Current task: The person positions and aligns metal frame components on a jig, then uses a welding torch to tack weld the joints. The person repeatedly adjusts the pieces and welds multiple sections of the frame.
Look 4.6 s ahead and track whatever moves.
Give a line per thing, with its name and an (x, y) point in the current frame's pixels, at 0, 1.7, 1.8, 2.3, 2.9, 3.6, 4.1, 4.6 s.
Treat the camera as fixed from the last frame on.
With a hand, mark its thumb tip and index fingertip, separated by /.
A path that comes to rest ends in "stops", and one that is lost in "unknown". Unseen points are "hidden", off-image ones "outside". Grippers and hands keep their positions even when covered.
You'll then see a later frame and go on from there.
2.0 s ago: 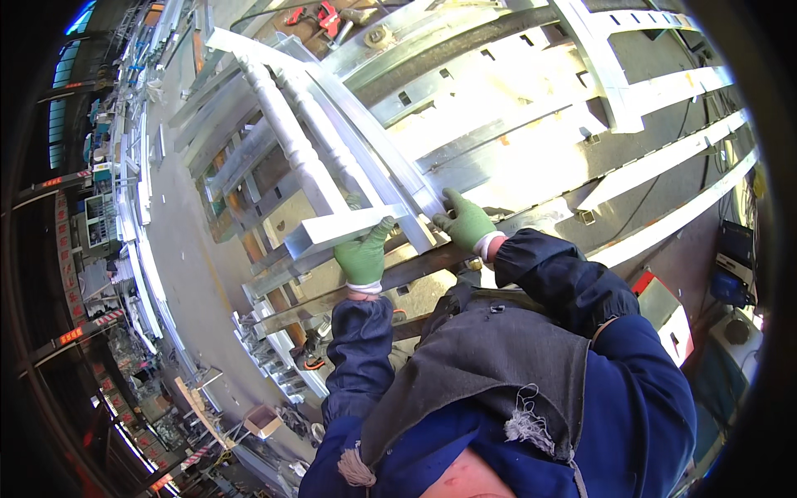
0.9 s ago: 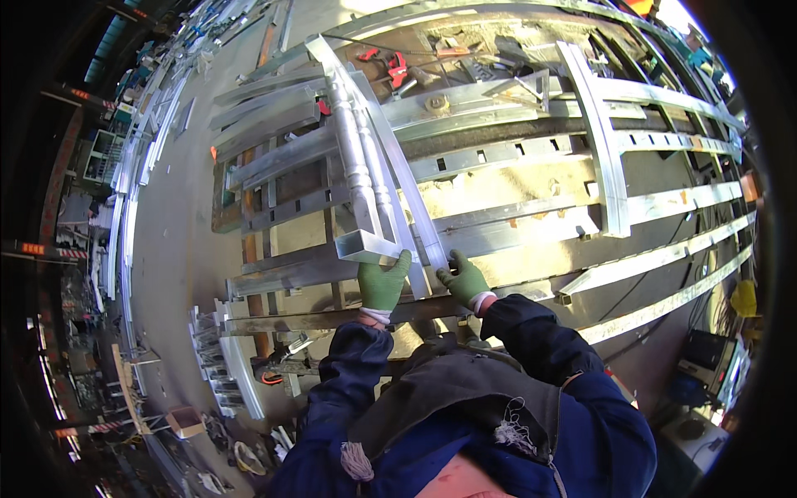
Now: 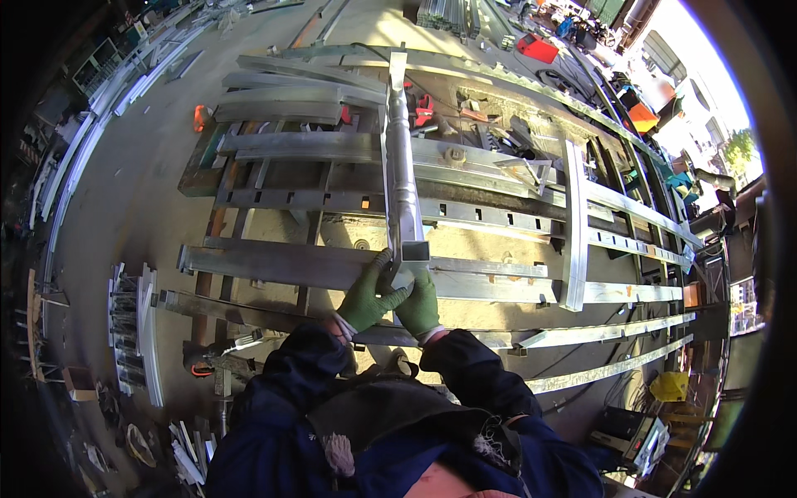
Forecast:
metal railing frame with two turned balusters: (402, 156) (439, 175) (442, 175) (439, 204) (418, 156) (414, 163) (419, 169) (426, 200)
long square metal tube: (387, 187) (387, 187) (387, 187) (387, 187) (387, 187) (374, 187) (374, 186) (381, 241)
left hand: (404, 291)/(391, 253) (367, 215)/(362, 191) (355, 190)/(346, 155) (350, 214)/(348, 179) (411, 184)/(410, 202) (411, 191)/(426, 205) (420, 198)/(421, 218) (418, 202)/(417, 218)
right hand: (386, 287)/(406, 255) (463, 280)/(477, 256) (484, 278)/(501, 247) (628, 204)/(610, 161) (459, 315)/(472, 278) (394, 285)/(417, 276) (402, 282)/(420, 283) (399, 309)/(430, 281)

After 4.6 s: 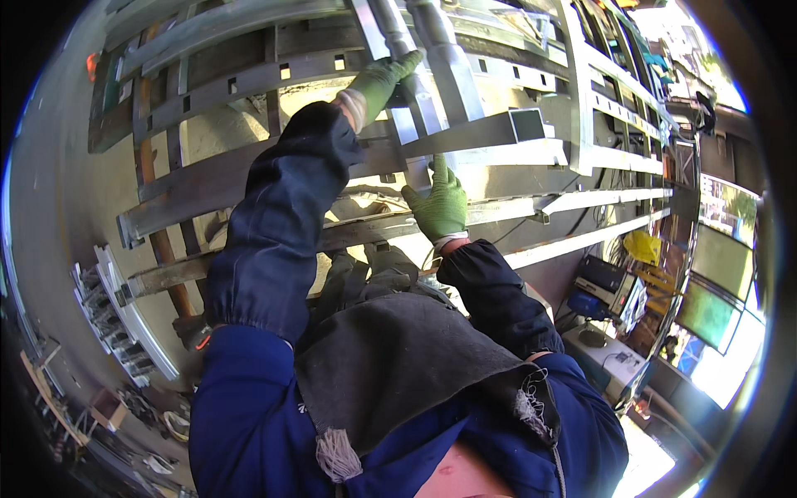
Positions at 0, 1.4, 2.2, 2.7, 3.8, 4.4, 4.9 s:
metal railing frame with two turned balusters: (426, 52) (384, 29) (405, 61) (457, 82) (410, 10) outside outside
long square metal tube: (400, 115) hidden hidden (401, 93) (378, 47) stops
left hand: (419, 55)/(416, 74) (369, 90)/(373, 73) (382, 63)/(387, 72) (154, 172)/(168, 157) (242, 104)/(242, 87) outside outside
right hand: (407, 187)/(439, 148) (398, 155)/(437, 136) (395, 157)/(432, 136) (410, 151)/(426, 141) (414, 159)/(433, 149) (428, 178)/(433, 181) (427, 190)/(434, 185)

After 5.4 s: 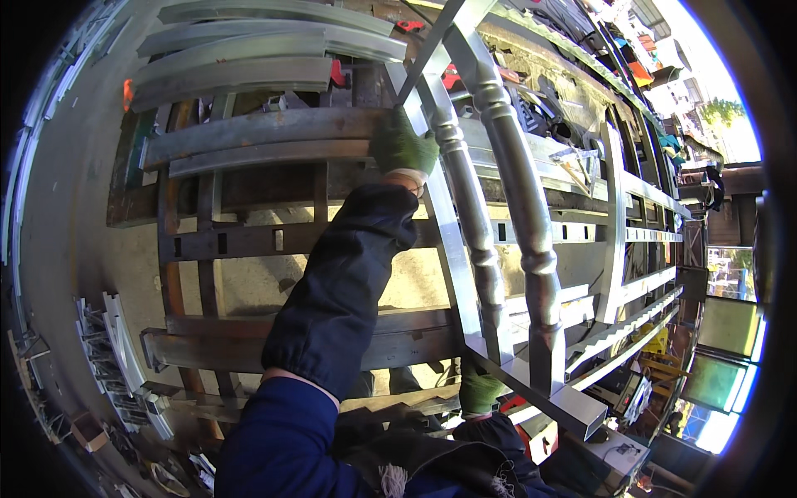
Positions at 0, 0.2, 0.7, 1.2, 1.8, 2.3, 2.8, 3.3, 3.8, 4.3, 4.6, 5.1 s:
metal railing frame with two turned balusters: (497, 187) (498, 187) (496, 190) (501, 211) (512, 244) stops
long square metal tube: (447, 224) (447, 224) (446, 226) (445, 223) (453, 253) stops
tape measure: hidden hidden hidden (519, 152) (519, 152) (503, 146) (634, 380) (445, 486) outside outside outside (437, 495)
left hand: (427, 131)/(406, 112) (428, 133)/(406, 110) (423, 134)/(403, 111) (419, 176)/(381, 144) (307, 298)/(292, 272) (307, 375)/(290, 357) (357, 425)/(357, 408) (453, 462)/(465, 423) (398, 497)/(419, 460) (395, 495)/(403, 471) (365, 454)/(372, 426) (286, 349)/(290, 339)
right hand: (467, 354)/(469, 352) (467, 354)/(470, 351) (464, 348)/(466, 351) (458, 344)/(463, 345) (552, 265)/(575, 241) (482, 151)/(491, 130) (625, 360)/(624, 341) (424, 472)/(447, 440) (406, 486)/(408, 465) (403, 484)/(403, 462) (410, 487)/(407, 469) (427, 476)/(432, 455)

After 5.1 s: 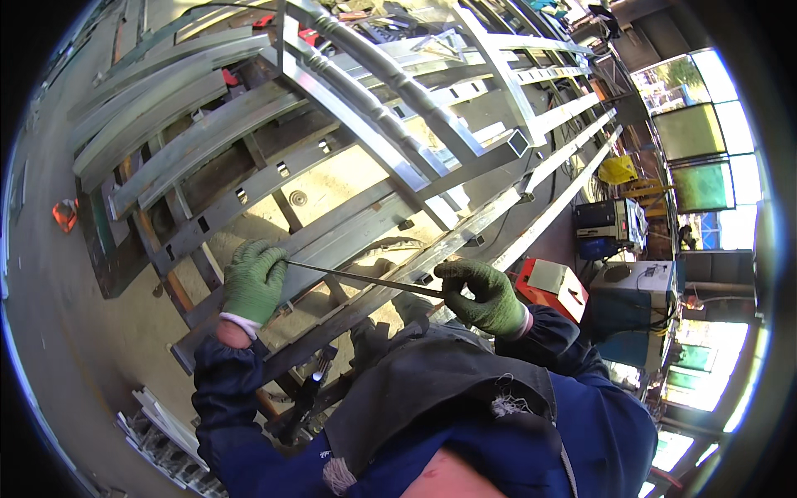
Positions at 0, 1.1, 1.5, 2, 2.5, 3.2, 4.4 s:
tape measure: (458, 293) (393, 172) (380, 166) hidden hidden hidden hidden
left hand: (282, 264)/(281, 254) (169, 64)/(173, 57) (185, 43)/(188, 40) (201, 31)/(203, 28) (210, 39)/(212, 38) (216, 32)/(214, 33) (214, 26)/(209, 29)
right hand: (448, 299)/(437, 273) (426, 205)/(438, 181) (439, 218)/(450, 200) (441, 218)/(455, 196) (446, 221)/(461, 198) (446, 204)/(463, 179) (436, 205)/(450, 187)

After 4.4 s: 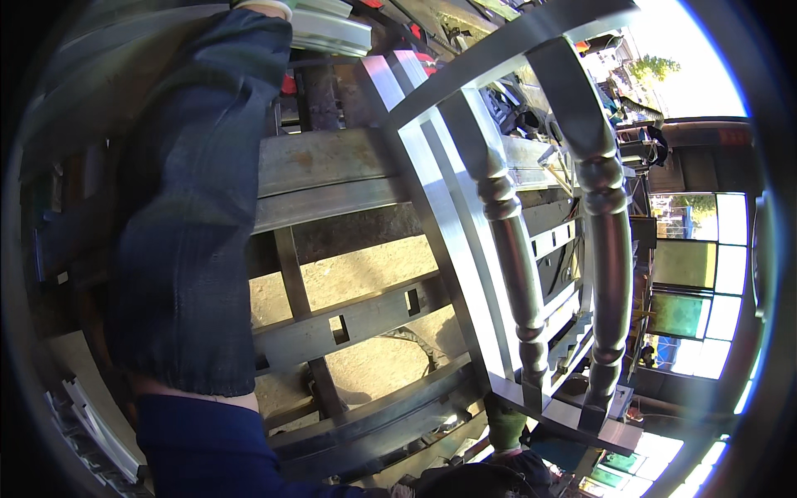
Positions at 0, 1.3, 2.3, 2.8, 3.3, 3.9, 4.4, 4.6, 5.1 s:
metal railing frame with two turned balusters: (563, 243) (563, 243) (563, 243) (563, 243) (508, 263) (480, 219) (492, 234) (494, 226) (404, 252)
long square metal tube: (455, 230) (455, 230) (455, 230) (455, 230) (423, 266) (412, 238) (422, 253) (426, 245) (358, 281)
tape measure: hidden outside (530, 299) (560, 317) stops
left hand: outside outside outside/(437, 479) (437, 491)/(423, 469) (399, 343)/(384, 321) (424, 215)/(397, 222) (421, 195)/(404, 201) (423, 190)/(409, 196) (334, 282)/(329, 276)
right hand: (490, 380)/(511, 364) outside/(441, 490) (533, 298)/(532, 279) (519, 381)/(531, 355) (460, 384)/(480, 355) (470, 373)/(474, 365) (476, 363)/(481, 359) (487, 358)/(489, 355) (491, 357)/(492, 349)

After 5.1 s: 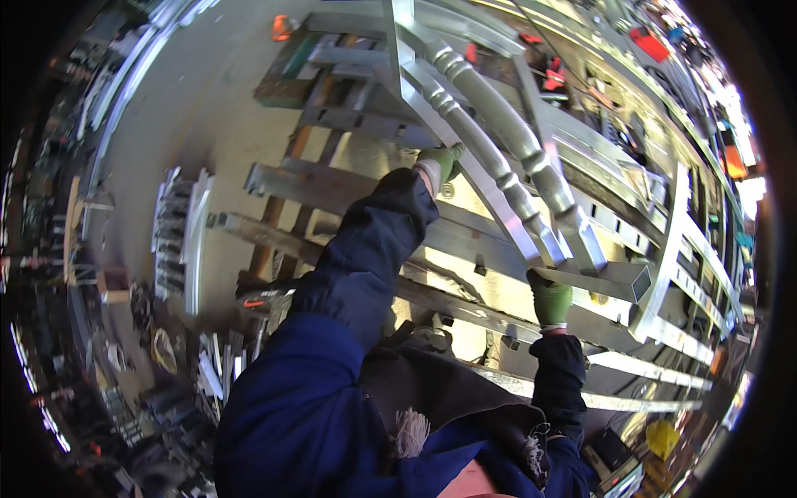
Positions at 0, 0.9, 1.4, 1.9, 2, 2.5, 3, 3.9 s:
metal railing frame with two turned balusters: (498, 139) (416, 170) (407, 187) (423, 189) (432, 193) (412, 175) (407, 188) (398, 191)
long square metal tube: (473, 177) (404, 218) (396, 223) (402, 226) (414, 228) (432, 234) (443, 241) (443, 239)
left hand: (458, 142)/(458, 144) (386, 192)/(390, 201) (344, 197)/(341, 203) (301, 187)/(295, 169) (294, 190)/(286, 165) (406, 237)/(409, 204) (411, 221)/(412, 204) (405, 226)/(401, 210)
right hand: (529, 271)/(534, 271) (511, 256)/(511, 249) (509, 258)/(510, 253) (516, 269)/(516, 262) (512, 267)/(515, 256) (495, 251)/(505, 222) (491, 258)/(508, 218) (484, 258)/(495, 242)

